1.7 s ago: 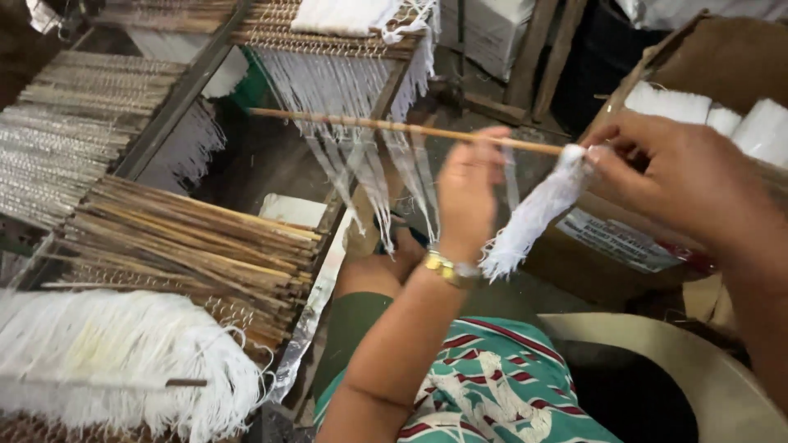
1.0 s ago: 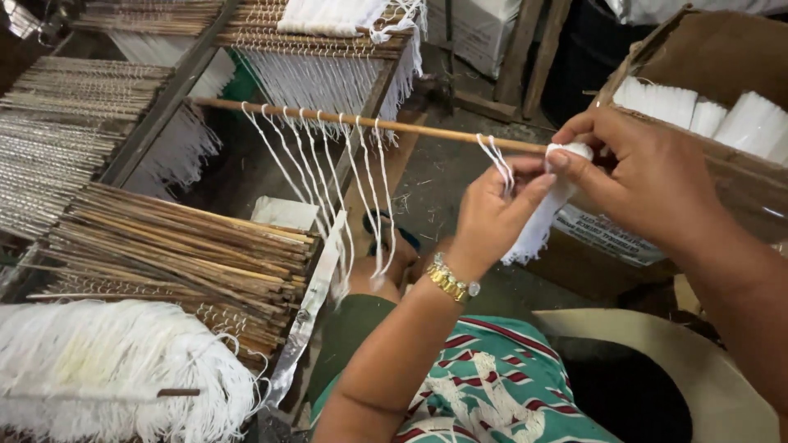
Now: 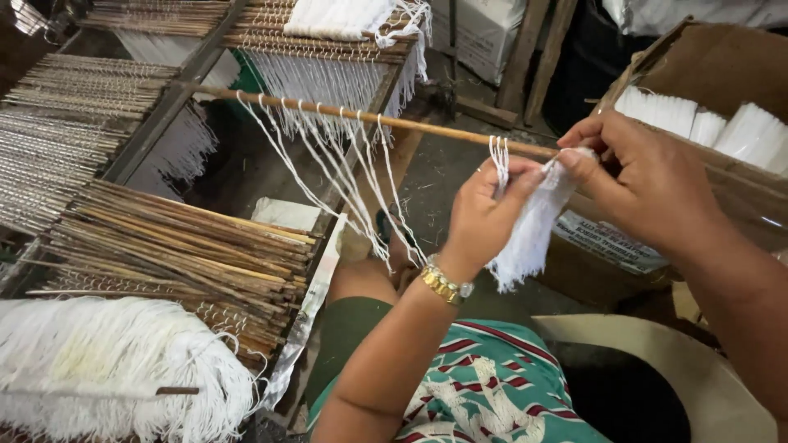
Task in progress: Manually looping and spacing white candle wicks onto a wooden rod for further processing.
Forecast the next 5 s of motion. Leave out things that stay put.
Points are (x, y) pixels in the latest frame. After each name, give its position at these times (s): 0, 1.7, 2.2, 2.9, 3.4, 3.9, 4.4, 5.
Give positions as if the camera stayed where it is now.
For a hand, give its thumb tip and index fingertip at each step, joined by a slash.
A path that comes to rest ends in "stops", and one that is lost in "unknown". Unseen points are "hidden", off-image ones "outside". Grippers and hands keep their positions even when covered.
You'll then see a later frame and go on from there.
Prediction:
wooden rod: (376, 118) (402, 117) (417, 107) (437, 95) (398, 94) (376, 75) (372, 93) (347, 82)
bundle of white wicks: (536, 221) (529, 225) (541, 214) (555, 201) (571, 194) (563, 189) (557, 197) (565, 197)
left hand: (535, 175)/(540, 171) (412, 133)/(420, 146) (420, 249)/(426, 265) (483, 254)/(478, 261) (558, 133)/(565, 119) (558, 142)/(562, 146) (540, 139)/(549, 148) (556, 151)/(554, 144)

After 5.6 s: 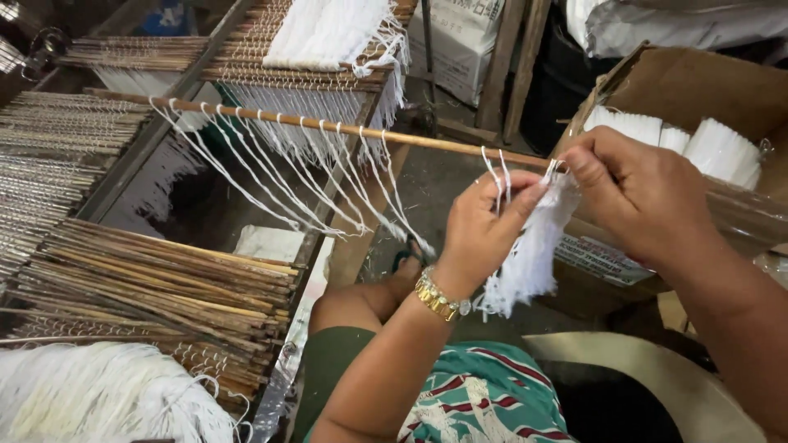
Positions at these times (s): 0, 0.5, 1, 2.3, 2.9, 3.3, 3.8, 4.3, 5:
wooden rod: (323, 126) (324, 135) (338, 135) (353, 122) (405, 95) (406, 133) (400, 126) (366, 138) (312, 125)
bundle of white wicks: (532, 244) (533, 224) (529, 234) (507, 237) (541, 219) (551, 225) (559, 225) (533, 232) (540, 233)
left hand: (539, 190)/(534, 188) (504, 178)/(512, 173) (456, 161)/(471, 174) (393, 146)/(403, 158) (394, 265)/(412, 277) (463, 188)/(471, 143) (441, 169)/(439, 124) (516, 171)/(531, 162) (522, 189)/(523, 182)
right hand: (569, 157)/(565, 169) (557, 173)/(554, 155) (556, 169)/(553, 165) (551, 162)/(542, 154) (590, 127)/(592, 125) (577, 151)/(581, 147) (577, 148)/(581, 147) (575, 170)/(559, 165) (553, 169)/(544, 159)

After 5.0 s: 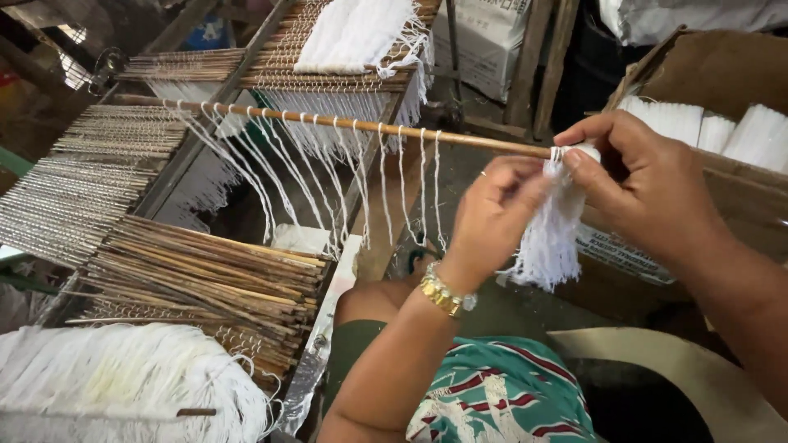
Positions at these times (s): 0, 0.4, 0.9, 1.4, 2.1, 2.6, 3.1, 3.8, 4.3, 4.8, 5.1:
wooden rod: (339, 122) (335, 118) (341, 128) (289, 139) (154, 137) (164, 148) (141, 138) (165, 165) (182, 146) (189, 142) (209, 144)
bundle of white wicks: (554, 219) (543, 229) (552, 223) (538, 219) (561, 279) (453, 312) stops
left hand: (541, 179)/(544, 172) (551, 186)/(547, 180) (518, 183)/(524, 172) (437, 161)/(436, 141) (170, 132)/(222, 124) (293, 141)/(340, 136) (394, 172)/(411, 156) (377, 172)/(400, 169) (344, 165)/(362, 187) (348, 167)/(363, 175) (349, 190)/(370, 218)
right hand: (573, 159)/(565, 149) (572, 152)/(565, 149) (587, 154)/(558, 144) (596, 154)/(587, 145) (460, 299)/(459, 299) (447, 91)/(432, 99) (413, 137)/(419, 130) (421, 145)/(440, 147) (427, 162)/(412, 141) (441, 154)/(413, 138) (448, 143)/(418, 125)

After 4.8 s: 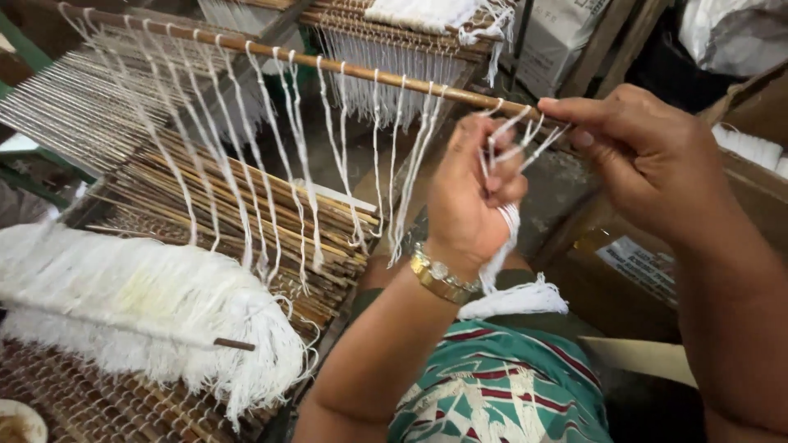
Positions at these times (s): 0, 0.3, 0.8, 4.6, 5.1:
wooden rod: (302, 59) (323, 67) (423, 8) hidden (394, 53)
left hand: (475, 123)/(489, 136) (464, 151)/(477, 185) (511, 360)/(513, 357) (492, 305)/(492, 313) (490, 295)/(494, 304)
right hand: (574, 132)/(550, 107) (588, 121)/(562, 94) (658, 50)/(667, 54) unknown

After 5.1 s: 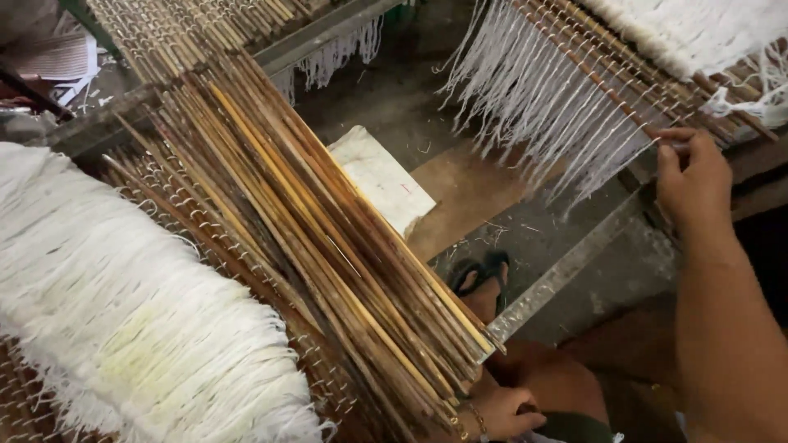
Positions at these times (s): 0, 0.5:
wooden rod: (579, 64) (609, 88)

